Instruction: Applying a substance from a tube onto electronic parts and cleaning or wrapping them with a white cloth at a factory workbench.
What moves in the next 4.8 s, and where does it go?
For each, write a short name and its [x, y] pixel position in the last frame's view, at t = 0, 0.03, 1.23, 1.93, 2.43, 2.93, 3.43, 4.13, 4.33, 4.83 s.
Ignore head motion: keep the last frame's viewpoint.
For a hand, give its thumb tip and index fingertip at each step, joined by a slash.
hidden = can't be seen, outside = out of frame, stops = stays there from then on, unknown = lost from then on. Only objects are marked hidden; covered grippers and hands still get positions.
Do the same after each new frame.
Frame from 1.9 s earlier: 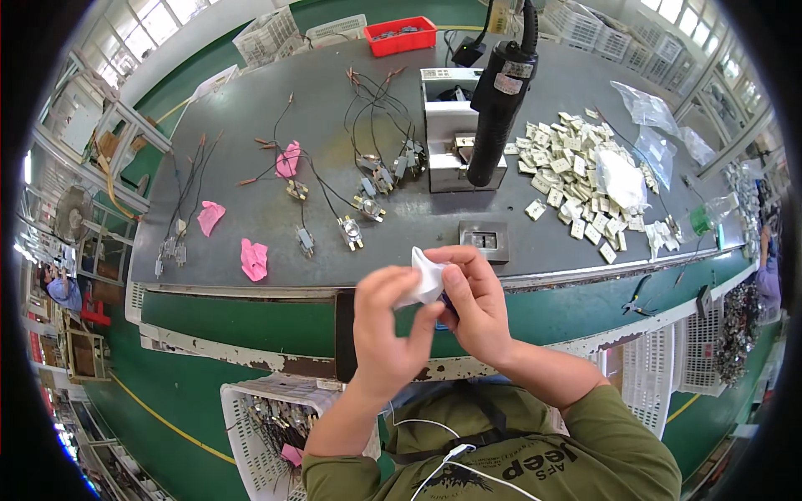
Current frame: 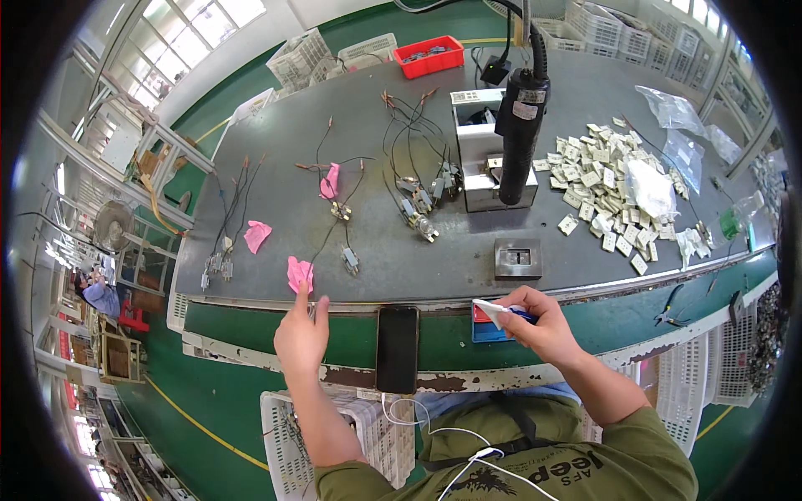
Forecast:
white cloth: [491, 311] [493, 312] [512, 307] [491, 348] [482, 348] [481, 355] [482, 358] [487, 353] stops
blue-handled screwdriver: [519, 313] [521, 314] [523, 302] [533, 335] [522, 339] [520, 345] [523, 346] [528, 341] stops
grey switch part with black wire: hidden hidden [395, 350] [447, 358] [450, 363] [451, 368] stops
left hand: [316, 293]/[292, 274] [316, 301]/[295, 283] [400, 369]/[372, 332] [459, 384]/[434, 344] [460, 386]/[437, 349] [461, 396]/[440, 352] stops
right hand: [501, 316]/[499, 310] [502, 316]/[499, 309] [526, 303]/[524, 302] [510, 350]/[503, 342] [500, 354]/[496, 345] [497, 363]/[493, 355] [497, 363]/[493, 354] [502, 361]/[497, 352] stops

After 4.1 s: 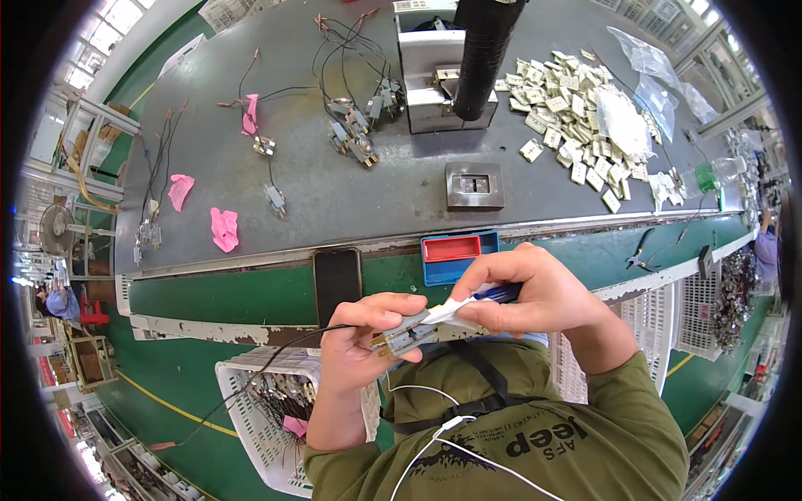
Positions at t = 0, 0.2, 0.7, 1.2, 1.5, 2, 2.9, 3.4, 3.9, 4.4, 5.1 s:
grey switch part with black wire: [406, 333] [407, 335] [408, 333] [404, 335] [402, 333] [403, 333] [403, 334] [406, 322] [398, 315] [398, 319] [401, 322]
left hand: [422, 369]/[389, 318] [423, 368]/[391, 320] [422, 366]/[391, 316] [418, 368]/[387, 314] [418, 368]/[386, 313] [418, 370]/[387, 313] [418, 363]/[388, 315] [420, 356]/[388, 302] [414, 350]/[377, 301] [417, 349]/[382, 306] [419, 353]/[385, 307]

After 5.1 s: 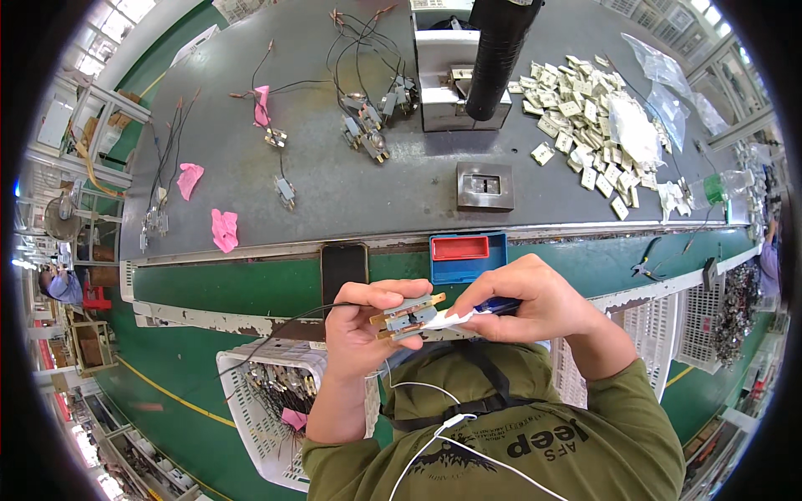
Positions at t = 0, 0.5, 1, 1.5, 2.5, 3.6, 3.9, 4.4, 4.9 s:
white cloth: [449, 319] [450, 316] [452, 314] [454, 311] [453, 314] [453, 313] [457, 310] [472, 311] [501, 252]
blue-handled screwdriver: [497, 306] [501, 300] [502, 298] [504, 296] [503, 297] [502, 296] [507, 296] [510, 298] [505, 287]
grey switch part with black wire: [407, 318] [408, 315] [409, 313] [411, 314] [411, 312] [411, 310] [411, 310] [432, 315] [249, 385]
right hand: [471, 324]/[462, 313] [472, 320]/[463, 310] [473, 319]/[464, 308] [475, 315]/[466, 309] [475, 315]/[467, 306] [476, 317]/[467, 308] [479, 314]/[470, 304] [485, 311]/[478, 304] [506, 253]/[508, 251]

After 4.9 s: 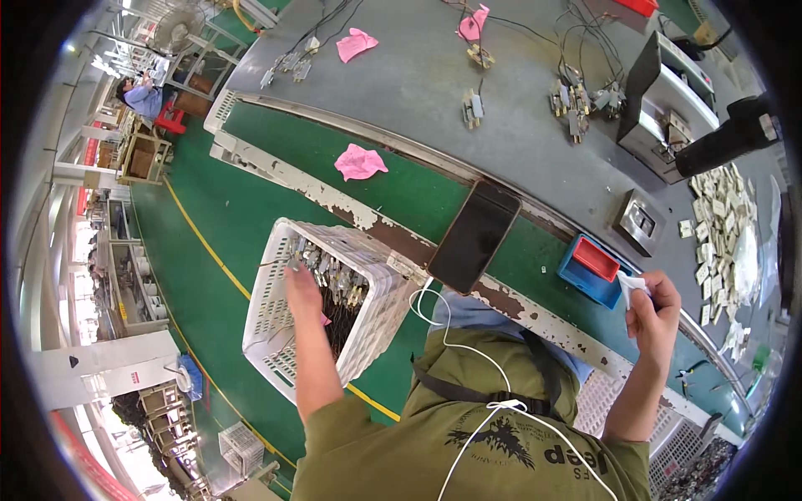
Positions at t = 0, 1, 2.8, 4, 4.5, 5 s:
white cloth: [632, 286] [615, 266] [637, 271] [609, 248] [645, 232] [627, 221]
blue-handled screwdriver: [637, 317] [634, 297] [669, 280] [648, 256] hidden hidden
left hand: [283, 269]/[291, 261] [581, 274]/[611, 233] [632, 265]/[648, 235] [632, 243]/[609, 230] [621, 197]/[609, 190] [636, 199]/[615, 181]
right hand: [637, 289]/[636, 288] [605, 294]/[634, 249] [645, 270]/[644, 265] [619, 256]/[622, 213] [681, 236]/[664, 238] [671, 237]/[652, 246]

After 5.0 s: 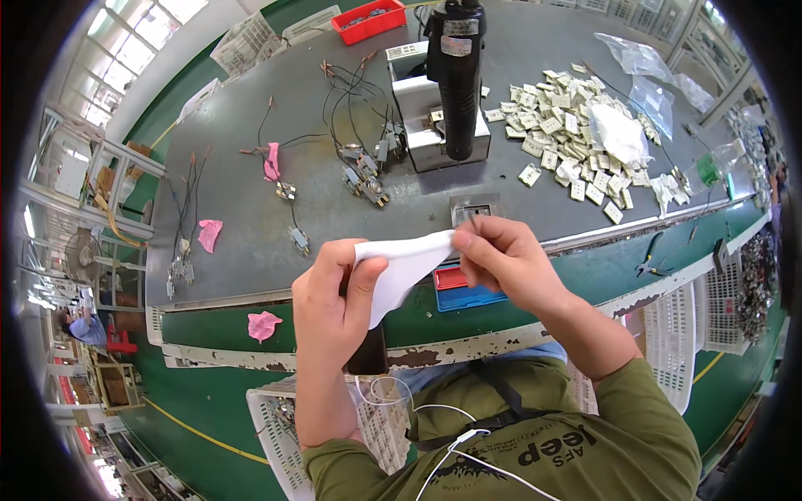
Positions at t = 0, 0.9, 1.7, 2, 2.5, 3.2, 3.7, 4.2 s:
white cloth: [399, 267] [364, 278] [375, 282] [390, 264] [396, 270] [411, 285] [419, 252] [421, 285]
blue-handled screwdriver: hidden [414, 308] [413, 305] [412, 300] [428, 299] [425, 292] hidden hidden
left hand: [376, 256]/[360, 254] [367, 264]/[351, 256] [372, 263]/[361, 259] [387, 284]/[386, 265] [383, 283]/[368, 249] [396, 279]/[394, 274] [441, 307]/[430, 279] [407, 287]/[408, 277]
right hand: [461, 233]/[456, 251] [412, 318]/[383, 306] [407, 317]/[379, 300] [400, 311]/[384, 291] [403, 308]/[392, 274] [432, 305]/[397, 252] [439, 263]/[423, 252] [428, 286]/[418, 274]

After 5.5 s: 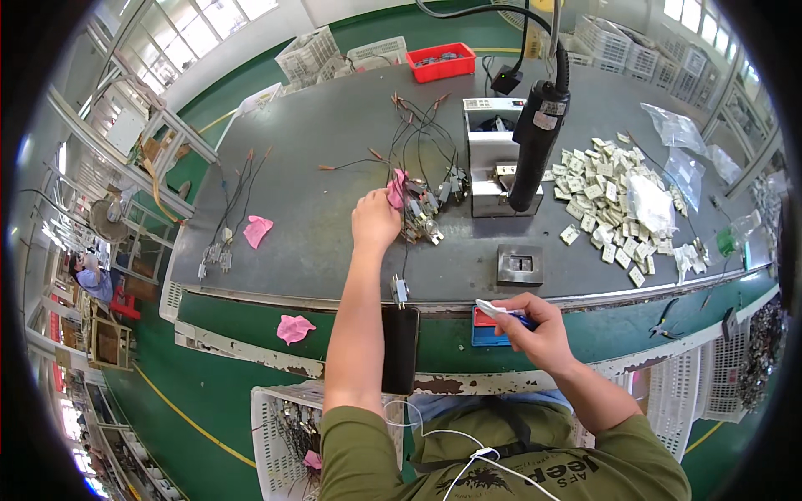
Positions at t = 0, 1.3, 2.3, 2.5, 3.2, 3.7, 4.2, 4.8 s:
white cloth: [493, 309] [489, 303] [496, 300] [495, 294] [507, 299] [436, 321] [488, 301] [476, 309]
blue-handled screwdriver: [520, 319] [516, 313] [520, 311] [518, 302] [531, 310] [466, 337] hidden hidden
crumpled pink paper: [396, 189] [320, 212] hidden hidden hidden hidden hidden hidden
crumpled pink paper: [257, 230] [257, 230] [253, 222] [267, 225] [282, 314] [376, 374] [411, 334] [418, 341]
crumpled pink paper: [294, 328] [294, 328] [294, 328] [294, 328] [296, 322] [405, 388] [457, 340] [432, 341]
left hand: [398, 206]/[391, 193] [329, 201]/[323, 213] [262, 237]/[259, 220] [270, 237]/[266, 224] [280, 305]/[277, 304] [322, 360]/[337, 353] [343, 310]/[365, 301] [410, 338]/[419, 314]
right hand: [503, 319]/[497, 308] [498, 313]/[492, 302] [501, 308]/[497, 299] [503, 301]/[498, 293] [511, 305]/[508, 296] [449, 330]/[435, 322] [496, 316]/[490, 299] [487, 310]/[479, 304]

